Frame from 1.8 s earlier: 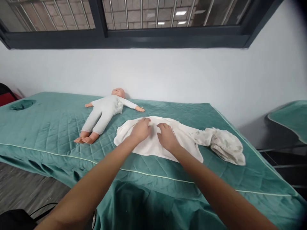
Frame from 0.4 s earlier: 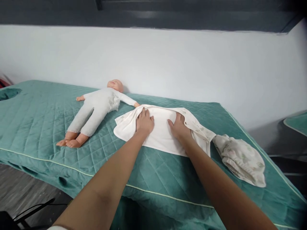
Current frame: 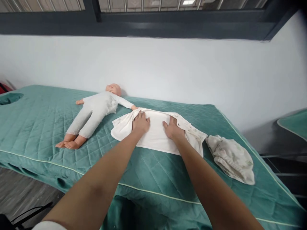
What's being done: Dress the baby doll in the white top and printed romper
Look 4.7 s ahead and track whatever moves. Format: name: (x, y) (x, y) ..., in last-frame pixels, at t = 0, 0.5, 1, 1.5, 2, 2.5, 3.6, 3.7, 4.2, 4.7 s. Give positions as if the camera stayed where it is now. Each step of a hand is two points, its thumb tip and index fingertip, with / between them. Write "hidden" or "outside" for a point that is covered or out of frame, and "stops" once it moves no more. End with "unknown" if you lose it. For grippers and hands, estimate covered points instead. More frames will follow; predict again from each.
white printed baby top: (157, 131) (158, 131) (159, 129) (157, 130) (151, 129) (150, 129) (157, 131) (155, 131) (157, 131) (159, 132)
left hand: (149, 117)/(144, 111) (149, 116)/(145, 111) (148, 116)/(145, 112) (148, 115)/(148, 114) (119, 119)/(119, 116) (118, 110)/(119, 106) (140, 135)/(136, 141) stops
right hand: (165, 120)/(172, 115) (165, 120)/(172, 115) (166, 121)/(168, 119) (166, 124)/(163, 122) (166, 123)/(164, 121) (166, 123)/(164, 120) (140, 122)/(143, 114) (148, 123)/(149, 115) (198, 132)/(201, 132) (200, 123)/(200, 118)

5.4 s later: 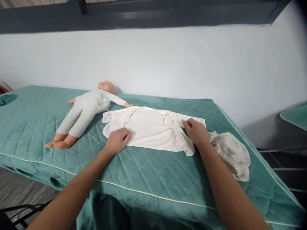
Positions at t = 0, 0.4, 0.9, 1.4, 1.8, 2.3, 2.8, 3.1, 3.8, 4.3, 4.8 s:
white printed baby top: (151, 128) (151, 129) (151, 129) (152, 129) (152, 129) (154, 128) (154, 129) (157, 129) (158, 129) (155, 129) (151, 127)
left hand: (131, 133)/(127, 139) (131, 132)/(127, 138) (131, 132)/(127, 139) (131, 132)/(126, 139) (131, 132)/(127, 138) (130, 133)/(127, 140) (124, 127)/(122, 135) (122, 125)/(120, 134) (123, 126)/(123, 133) (120, 126)/(120, 133) (110, 124)/(111, 133)
right hand: (182, 122)/(184, 126) (175, 121)/(175, 121) (191, 121)/(190, 118) (200, 123)/(203, 120) (181, 122)/(181, 125) (166, 141)/(173, 151) (136, 117)/(135, 113) (133, 113)/(132, 108) (132, 118)/(135, 112) (123, 132)/(127, 123) (138, 144)/(141, 133)

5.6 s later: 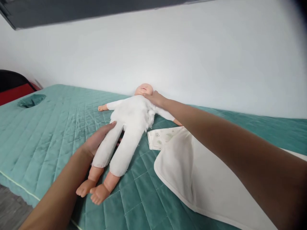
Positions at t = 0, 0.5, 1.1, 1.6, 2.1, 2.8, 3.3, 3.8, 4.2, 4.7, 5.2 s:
white printed baby top: (221, 176) (221, 176) (217, 168) (204, 162) (199, 163) (195, 166) (193, 161) (204, 162) (223, 164) (227, 166) (222, 160)
baby doll: (131, 116) (217, 131) (234, 157) (235, 158) (269, 174) (267, 173) (282, 184) (265, 169) (253, 169) (249, 167) (245, 167)
left hand: (118, 122)/(125, 132) (214, 144)/(207, 142) (220, 159)/(213, 163) (187, 143)/(183, 144) (177, 140)/(177, 138) (183, 140)/(184, 144) (175, 143)/(169, 139) (205, 150)/(203, 151) (246, 140)/(248, 145) outside/(299, 182) (242, 214)/(237, 202)
right hand: (143, 93)/(149, 95) (230, 91)/(244, 83) (254, 110)/(254, 102) (190, 136)/(191, 126) (203, 143)/(203, 135) (201, 145)/(205, 139) (277, 138)/(259, 128) outside/(297, 158) outside/(277, 153) (301, 182)/(270, 152) (301, 183)/(271, 152)

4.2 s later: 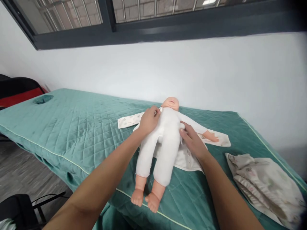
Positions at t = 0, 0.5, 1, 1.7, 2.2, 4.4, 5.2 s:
white printed baby top: (168, 137) (168, 137) (166, 133) (164, 133) (166, 132) (180, 137) (180, 132)
baby doll: (166, 128) (166, 129) (164, 129) (165, 130) (165, 131) (158, 131) (160, 131)
left hand: (159, 112)/(160, 114) (166, 125)/(169, 125) (142, 138)/(145, 136) (152, 138)/(155, 138) (173, 112)/(172, 114) (196, 131)/(194, 129) (182, 123)/(181, 123)
right hand: (180, 128)/(179, 120) (178, 130)/(179, 121) (178, 130)/(179, 121) (186, 125)/(183, 125) (181, 127)/(177, 133) (237, 123)/(241, 134) (198, 132)/(196, 121)

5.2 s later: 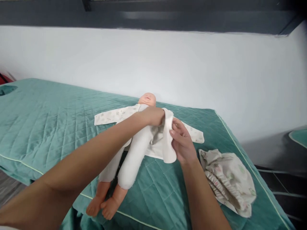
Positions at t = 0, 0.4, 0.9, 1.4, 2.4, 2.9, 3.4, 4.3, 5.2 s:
white printed baby top: (153, 130) (144, 130) (143, 129) (143, 127) (136, 127) (137, 128) (138, 129) (133, 128) (139, 128)
left hand: (160, 120)/(160, 120) (162, 121)/(162, 112) (150, 119)/(160, 113) (144, 105)/(145, 104) (113, 144)/(118, 135) (115, 145)/(120, 138) (114, 144)/(117, 140) (110, 147)/(108, 147) (108, 145)/(111, 146)
right hand: (170, 130)/(170, 119) (157, 139)/(154, 125) (155, 146)/(149, 135) (154, 146)/(147, 133) (154, 155)/(163, 143) (156, 155)/(160, 147) (153, 156)/(153, 142) (137, 139)/(135, 129) (173, 126)/(172, 126)

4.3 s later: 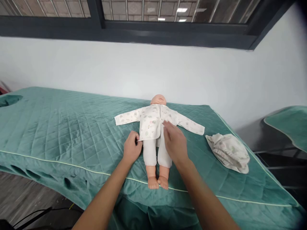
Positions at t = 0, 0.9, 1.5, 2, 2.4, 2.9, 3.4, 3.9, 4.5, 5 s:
white printed baby top: (158, 123) (160, 123) (159, 124) (160, 124) (159, 124) (162, 116) (162, 117) (162, 117) (161, 119) (161, 115)
baby doll: (158, 128) (158, 128) (158, 128) (158, 128) (158, 128) (162, 120) stops
left hand: (139, 141)/(138, 141) (137, 139)/(140, 140) (135, 138)/(138, 137) (136, 128)/(136, 130) (142, 118)/(146, 121) (152, 110)/(154, 110) (139, 107)/(144, 108) (124, 109)/(126, 106) (119, 110)/(114, 108) (149, 111)/(149, 109)
right hand: (166, 130)/(161, 123) (184, 120)/(184, 120) (209, 126)/(213, 122) (187, 125)/(186, 125) (177, 124)/(175, 124) (174, 114)/(171, 112) (184, 113)/(181, 111) (197, 115)/(194, 113) (200, 117)/(208, 114) (169, 119)/(170, 112)

